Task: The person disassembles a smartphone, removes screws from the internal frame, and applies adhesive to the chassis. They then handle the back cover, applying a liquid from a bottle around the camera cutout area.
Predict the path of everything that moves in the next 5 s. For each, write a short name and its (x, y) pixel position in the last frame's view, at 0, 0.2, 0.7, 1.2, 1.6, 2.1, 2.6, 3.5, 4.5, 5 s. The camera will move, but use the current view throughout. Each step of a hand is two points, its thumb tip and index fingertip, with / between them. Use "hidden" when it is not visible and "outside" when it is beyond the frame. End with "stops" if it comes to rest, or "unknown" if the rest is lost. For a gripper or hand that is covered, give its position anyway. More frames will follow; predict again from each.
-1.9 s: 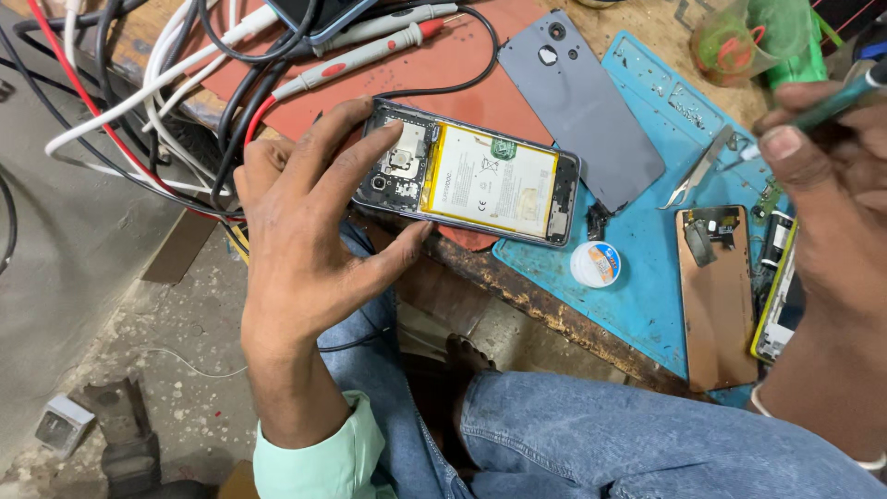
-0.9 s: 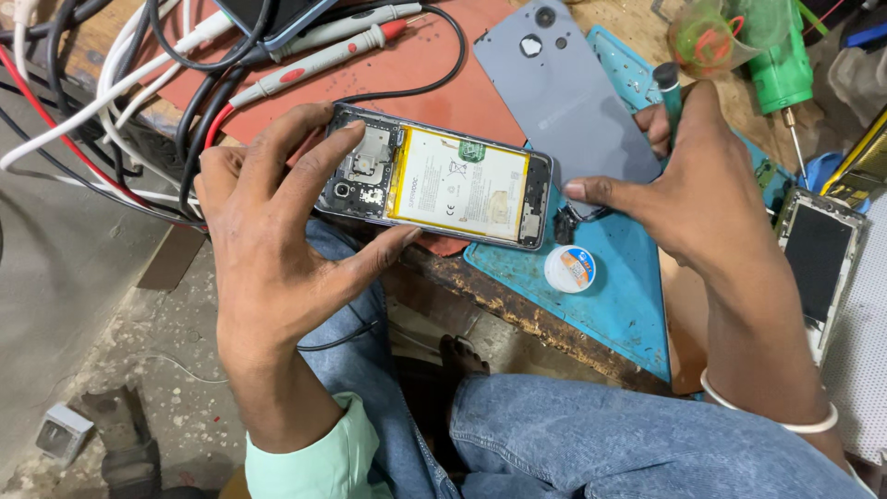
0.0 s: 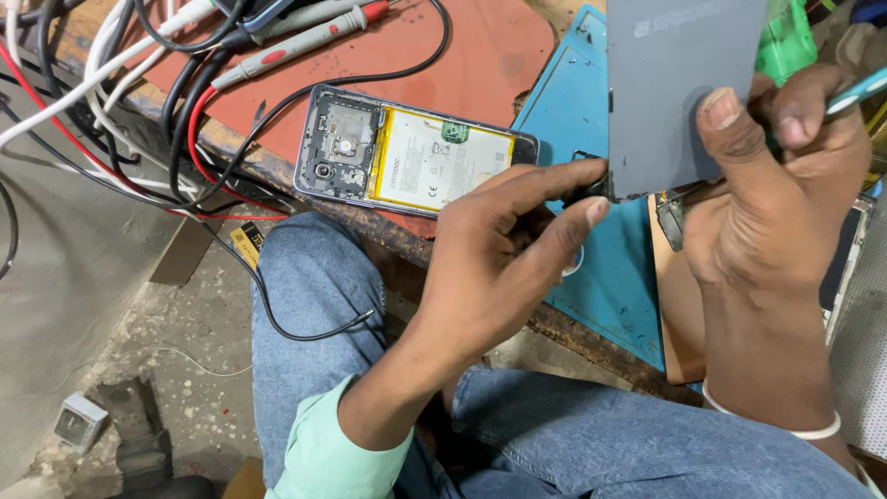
green precision screwdriver: (840, 101) (806, 112) (789, 119) (788, 120) (787, 121) (786, 122) (762, 125) (660, 79) (643, 86) (647, 85)
gray phone back cover: (685, 76) (661, 91) (660, 99) (836, 83) (838, 87) (778, 124) stops
small black scrap of tape: (588, 191) (554, 202) (463, 230) (357, 263) hidden hidden hidden hidden hidden hidden
left hand: (601, 214)/(599, 169) (579, 229)/(601, 194) (575, 242)/(612, 203) (381, 260)/(385, 257) (166, 174)/(184, 175) (453, 331)/(439, 314) (450, 302)/(455, 278) (439, 293)/(454, 275) stops
right hand: (712, 111)/(777, 155) (686, 146)/(757, 154) (675, 138)/(746, 168) (810, 138)/(808, 142) (741, 133)/(763, 121) (715, 142)/(762, 102) (707, 147)/(765, 108) (634, 98)/(741, 21) (622, 112)/(716, 27) (627, 123)/(718, 45)

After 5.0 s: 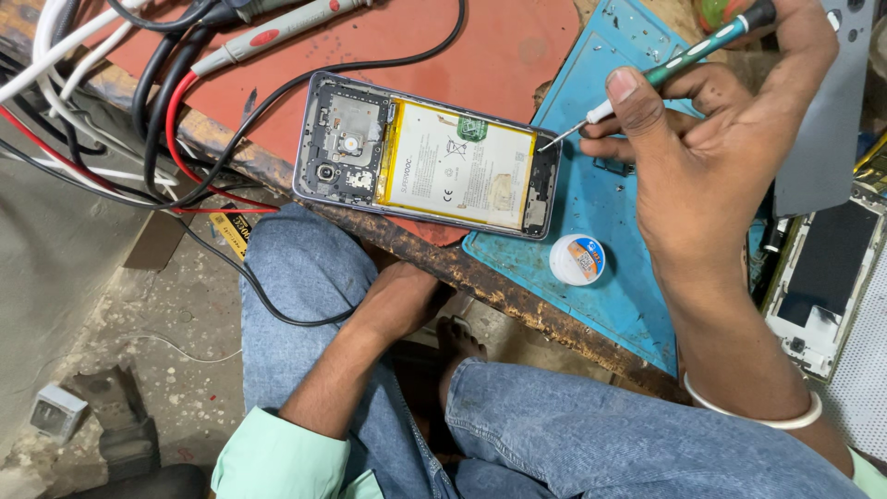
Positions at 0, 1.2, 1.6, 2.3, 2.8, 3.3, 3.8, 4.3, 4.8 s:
green precision screwdriver: (663, 73) (651, 98) (650, 100) (668, 94) (798, 102) (810, 87) (830, 67) (746, 23) (485, 47)
left hand: (432, 291)/(449, 267) (416, 273)/(434, 252) (415, 273)/(427, 255) (419, 272)/(430, 246) (436, 274)/(430, 242) (434, 274)/(430, 242) (427, 263)/(423, 249) (444, 270)/(428, 243) (444, 274)/(427, 242)
right hand: (638, 115)/(746, 29) (589, 141)/(745, 52) (600, 150)/(746, 55) (651, 154)/(810, 65) (747, 119)/(762, 114) (760, 110)/(779, 99) (775, 126)/outside (706, 58)/outside (447, 72)/outside

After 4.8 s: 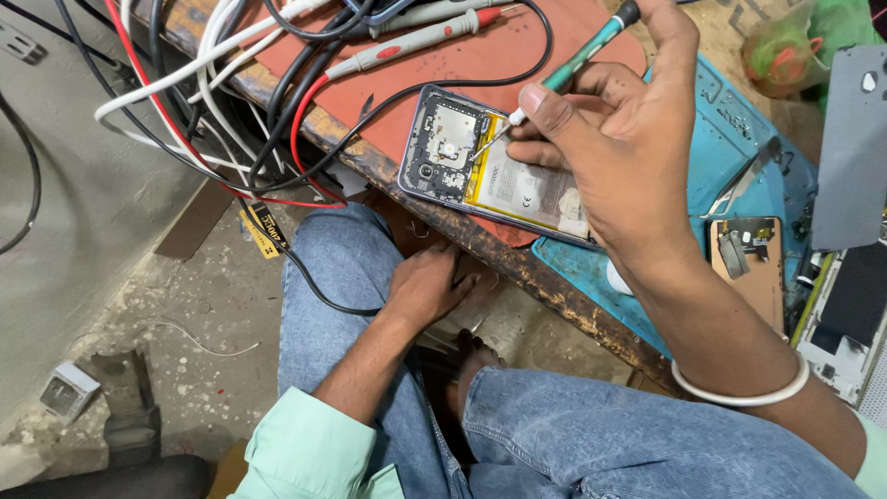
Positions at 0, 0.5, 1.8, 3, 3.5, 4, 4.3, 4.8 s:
green precision screwdriver: (561, 76) (564, 78) (500, 82) (802, 111) (790, 129) (800, 105) (734, 58) (566, 26)
opened smartphone with exposed battery: (510, 168) (510, 168) (493, 168) (502, 166) (504, 166) (500, 163) (500, 166) (489, 169)
left hand: (472, 281)/(459, 249) (472, 282)/(456, 252) (492, 257)/(438, 147) (447, 187)/(452, 156) (454, 195)/(454, 154) (443, 185)/(449, 152) (444, 190)/(446, 154) (476, 287)/(395, 108)
right hand: (531, 91)/outside (536, 96)/outside (501, 128)/(584, 40) (769, 119)/(766, 99) (757, 149)/(770, 137) (764, 112)/(784, 93) (699, 94)/(734, 58) (540, 49)/outside

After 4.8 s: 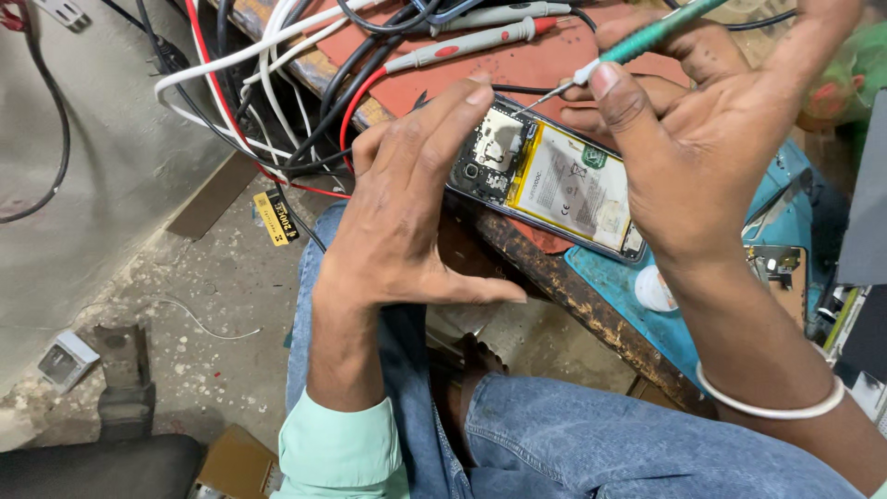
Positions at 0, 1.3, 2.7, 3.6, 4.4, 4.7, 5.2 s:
green precision screwdriver: (631, 49) (582, 43) (571, 43) (537, 35) (513, 33) (543, 33) (543, 30)
left hand: (516, 291)/(467, 113) (446, 139)/(425, 126) (453, 151)/(433, 139) (459, 148)/(437, 132) (470, 153)/(453, 136) (469, 154)/(452, 139) (468, 152)/(449, 142)
right hand: (611, 69)/outside (546, 71)/outside (531, 65)/outside (531, 90)/outside (521, 84)/outside (515, 67)/outside (514, 68)/outside

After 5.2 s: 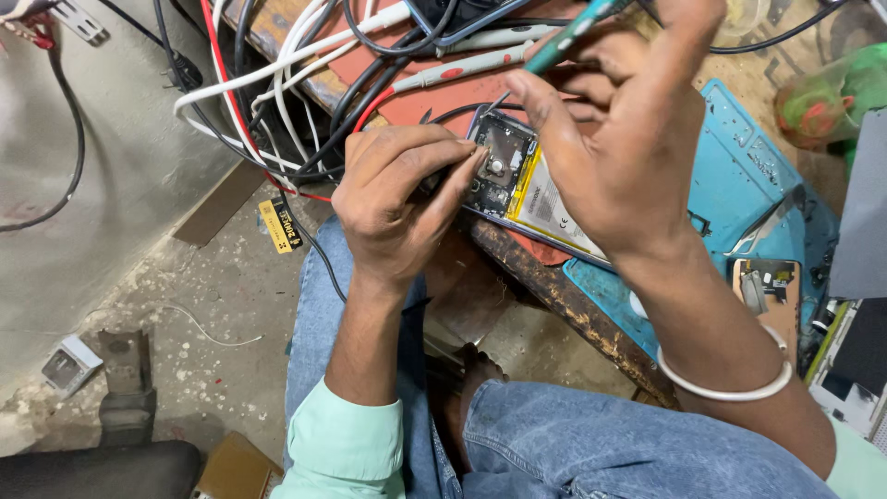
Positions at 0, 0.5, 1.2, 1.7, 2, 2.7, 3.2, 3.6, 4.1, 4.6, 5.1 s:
green precision screwdriver: (559, 44) (598, 86) (600, 80) (609, 77) (601, 81) (566, 98) (561, 95) (554, 87) (545, 79) (552, 88) (559, 81)
left hand: (483, 156)/(466, 146) (483, 157)/(469, 145) (479, 157)/(466, 141) (481, 157)/(463, 141) (451, 151)/(434, 135) (449, 151)/(434, 129) (456, 160)/(436, 150) (452, 147)/(424, 139) (401, 148)/(410, 153) (467, 164)/(443, 147) (443, 157)/(428, 160)
right hand: (529, 79)/outside (542, 125)/(687, 28) (544, 129)/(698, 35) (558, 124)/(716, 29) (549, 120)/(694, 37) (520, 134)/(633, 25) (513, 130)/(619, 38) (514, 139)/(618, 36) (510, 130)/(616, 36) (515, 127)/(634, 34) (521, 121)/(636, 33)

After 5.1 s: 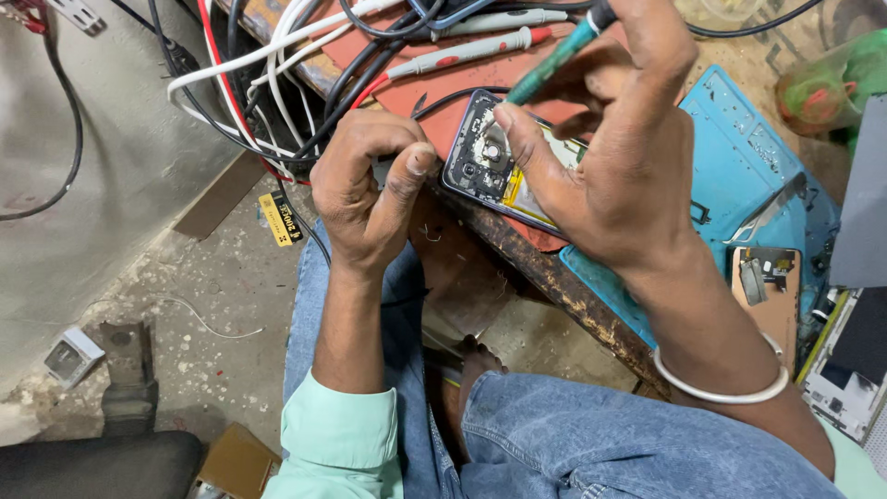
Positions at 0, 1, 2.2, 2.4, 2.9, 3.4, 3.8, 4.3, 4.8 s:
green precision screwdriver: (545, 71) (572, 77) (551, 77) (547, 83) (537, 88) (540, 88) (521, 105) (522, 97) (493, 95)
left hand: (433, 150)/(418, 154) (451, 173)/(428, 155) (324, 248)/(355, 72) (441, 262)/(383, 74) (477, 202)/(422, 95) (482, 199)/(415, 79) (480, 199)/(418, 77) (477, 194)/(415, 71) (476, 192)/(420, 65)
right hand: (509, 112)/(618, 19) (509, 114)/outside (509, 113)/outside (500, 128)/(611, 14) (496, 130)/(598, 18) (497, 129)/(599, 21) (485, 144)/(574, 26) (478, 136)/(573, 45) (481, 147)/(556, 52)

